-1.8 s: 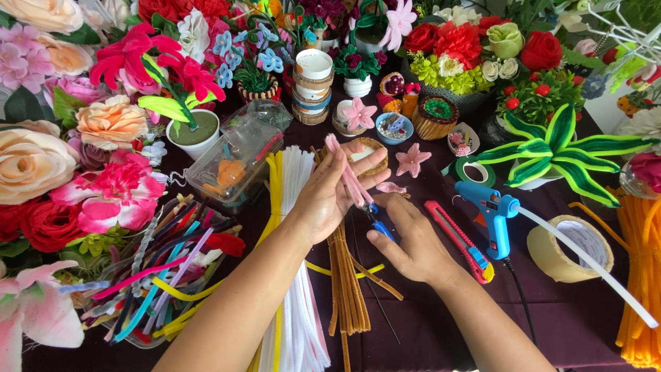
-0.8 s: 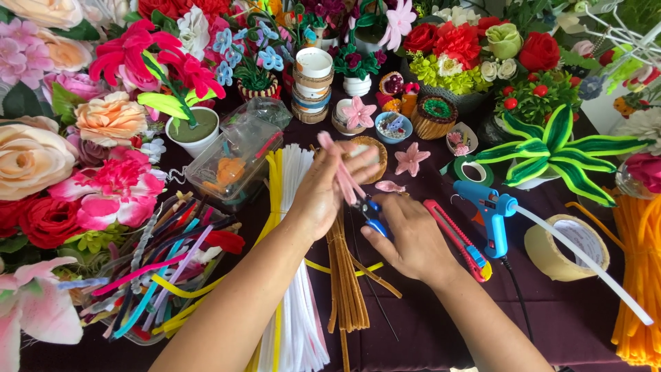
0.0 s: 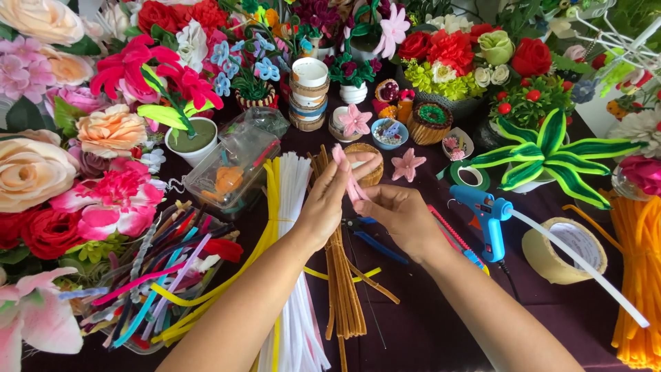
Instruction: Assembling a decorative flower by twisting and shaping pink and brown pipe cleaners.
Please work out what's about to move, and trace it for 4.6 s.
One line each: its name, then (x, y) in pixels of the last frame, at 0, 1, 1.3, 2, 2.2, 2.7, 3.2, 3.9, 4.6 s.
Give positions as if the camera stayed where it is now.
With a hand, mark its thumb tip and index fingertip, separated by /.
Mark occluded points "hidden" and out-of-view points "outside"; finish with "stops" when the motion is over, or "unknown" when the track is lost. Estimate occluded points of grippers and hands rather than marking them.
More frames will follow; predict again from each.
bunch of pink pipe cleaner pieces: (349, 178) (336, 179) (343, 181) (350, 193) (349, 190) (354, 189) (348, 187) (333, 177) (345, 163)
left hand: (344, 162)/(369, 158) (332, 159)/(350, 161) (349, 165)/(355, 157) (362, 177)/(362, 171) (365, 178)/(362, 166) (369, 174)/(375, 169) (356, 170)/(359, 164) (339, 159)/(343, 153) (344, 164)/(352, 167)
right hand: (352, 204)/(349, 194) (353, 199)/(351, 191) (365, 194)/(354, 195) (356, 203)/(352, 197) (358, 194)/(355, 193) (363, 185)/(363, 195) (363, 188)/(356, 198) (340, 216)/(343, 206) (358, 198)/(357, 196)

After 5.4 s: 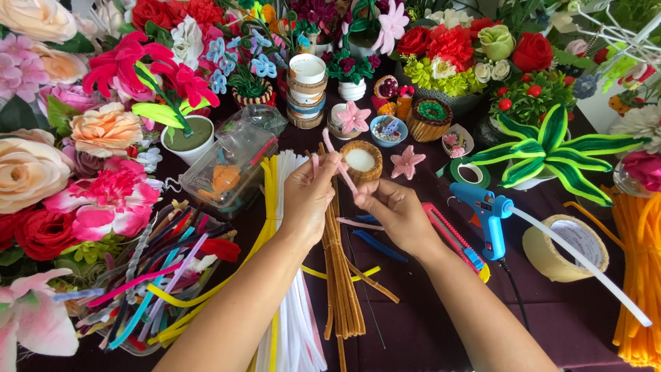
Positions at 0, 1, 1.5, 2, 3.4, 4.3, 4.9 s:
bunch of pink pipe cleaner pieces: (335, 165) (349, 186) (348, 177) (355, 180) (327, 171) (313, 171) (312, 173)
short pink pipe cleaner piece: (362, 224) (362, 224) (362, 224) (362, 224) (357, 223) (347, 176) (347, 185)
left hand: (337, 157)/(341, 153) (356, 171)/(361, 173) (367, 177)/(366, 166) (372, 175)/(375, 172) (332, 157)/(339, 164) (334, 157)/(341, 157) (337, 156)/(341, 159)
right hand: (354, 196)/(353, 197) (364, 195)/(356, 190) (363, 199)/(361, 196) (362, 198)/(366, 205) (356, 218)/(358, 210) (358, 202)/(355, 202) (358, 204)/(354, 198)

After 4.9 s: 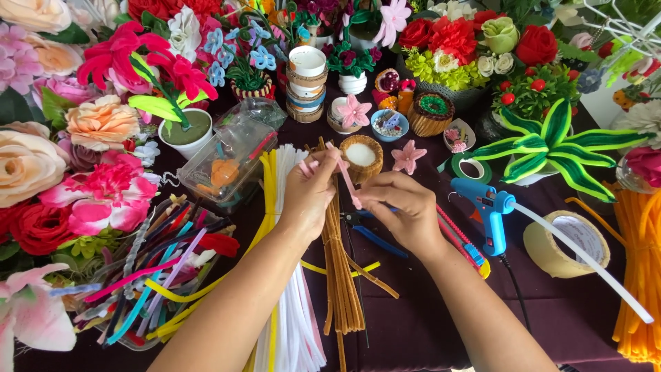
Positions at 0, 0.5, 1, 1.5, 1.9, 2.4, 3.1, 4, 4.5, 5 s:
bunch of pink pipe cleaner pieces: (311, 167) (326, 173) (330, 175) (334, 178) (334, 178) (323, 174) (340, 176) (355, 172) stops
short pink pipe cleaner piece: (347, 180) (363, 201) (360, 196) (367, 175) (371, 173) (360, 172) (359, 174) hidden hidden hidden
left hand: (336, 150)/(341, 154) (359, 166)/(360, 167) (366, 167)/(368, 169) (367, 171)/(373, 172) (372, 165)/(379, 163) (357, 161)/(359, 156) (362, 163)/(363, 162) (374, 170)/(374, 167) (363, 176)/(365, 171) (362, 177)/(362, 169)
right hand: (358, 199)/(354, 193) (365, 194)/(356, 191) (358, 193)/(356, 193) (366, 186)/(371, 189) (370, 187)/(374, 186) (375, 171)/(363, 182) (363, 180)/(357, 187) (365, 183)/(368, 172) stops

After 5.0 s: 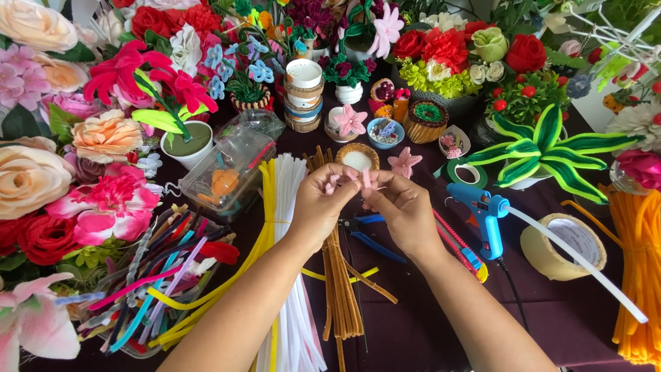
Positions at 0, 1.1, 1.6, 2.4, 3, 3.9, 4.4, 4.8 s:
bunch of pink pipe cleaner pieces: (355, 181) (359, 181) (361, 178) (353, 182) (355, 190) (396, 169) (399, 169) (387, 177)
folded pink pipe cleaner piece: hidden hidden hidden hidden hidden (361, 249) (369, 248) (367, 181)
left hand: (358, 183)/(358, 176) (361, 180)/(374, 154) (359, 183)/(363, 167) (346, 164)/(348, 158) (357, 173)/(359, 169) (356, 187)/(359, 184) (359, 246)/(357, 250) (369, 187)/(368, 187)
right hand: (362, 193)/(364, 179) (366, 182)/(366, 175) (366, 182)/(368, 176) (364, 192)/(365, 186) (362, 193)/(364, 188) (399, 163)/(395, 178) (395, 163)/(394, 166) (378, 175)/(375, 180)

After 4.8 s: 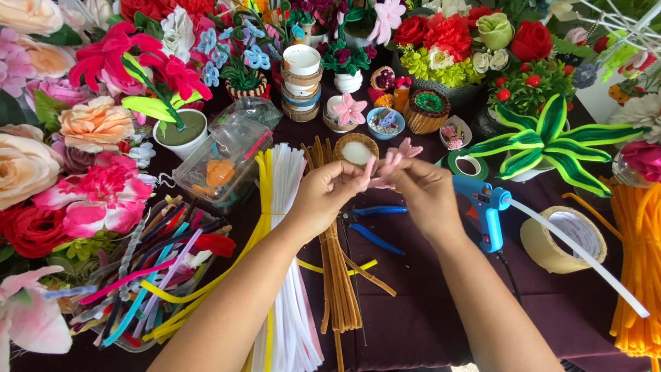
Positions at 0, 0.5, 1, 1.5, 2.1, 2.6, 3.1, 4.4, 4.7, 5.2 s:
bunch of pink pipe cleaner pieces: (388, 168) (379, 178) (373, 177) (371, 178) (363, 177) (360, 180) (359, 179) (377, 187) stops
left hand: (369, 178)/(369, 179) (374, 192)/(374, 188) (368, 190)/(367, 189) (369, 192)/(363, 187) (356, 162)/(361, 156) (355, 166)/(358, 155) (356, 164)/(359, 154) (380, 187)/(382, 201) (377, 194)/(384, 186) (376, 193)/(384, 193)
right hand: (379, 166)/(376, 171) (367, 174)/(368, 183) (360, 178)/(362, 179) (361, 180)/(361, 180) (365, 185)/(363, 174) (362, 195)/(366, 184) (365, 192)/(369, 182) (383, 170)/(381, 171) (384, 166)/(382, 169) (390, 164)/(388, 167)

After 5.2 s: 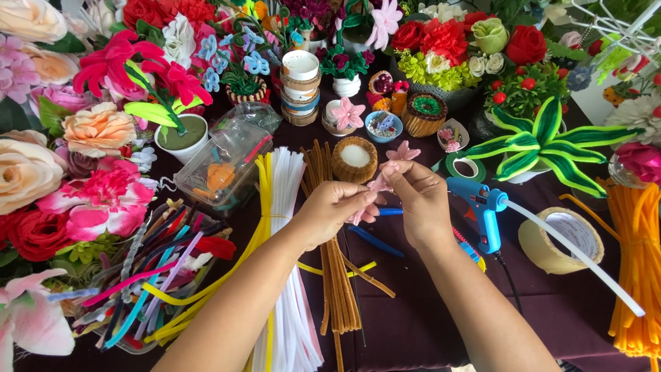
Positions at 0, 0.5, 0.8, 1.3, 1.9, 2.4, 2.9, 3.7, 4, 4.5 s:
bunch of pink pipe cleaner pieces: (375, 188) (376, 184) (374, 183) (371, 213) (376, 209) (377, 209) (374, 193) (377, 223) (375, 223) (376, 185)
left hand: (374, 195)/(382, 196) (371, 190)/(380, 193) (366, 187)/(377, 192) (376, 211)/(381, 224) (379, 215)/(385, 223) (381, 212)/(387, 217) (374, 205)/(380, 208) (383, 221)/(391, 231) (382, 220)/(388, 235) (370, 200)/(382, 205)
right hand: (387, 166)/(386, 170) (384, 164)/(385, 167) (377, 173)/(379, 172) (382, 205)/(374, 203) (378, 209)/(377, 208) (380, 205)/(381, 206) (378, 198)/(380, 199) (388, 210)/(379, 204) (387, 213)/(384, 212) (379, 194)/(383, 196)

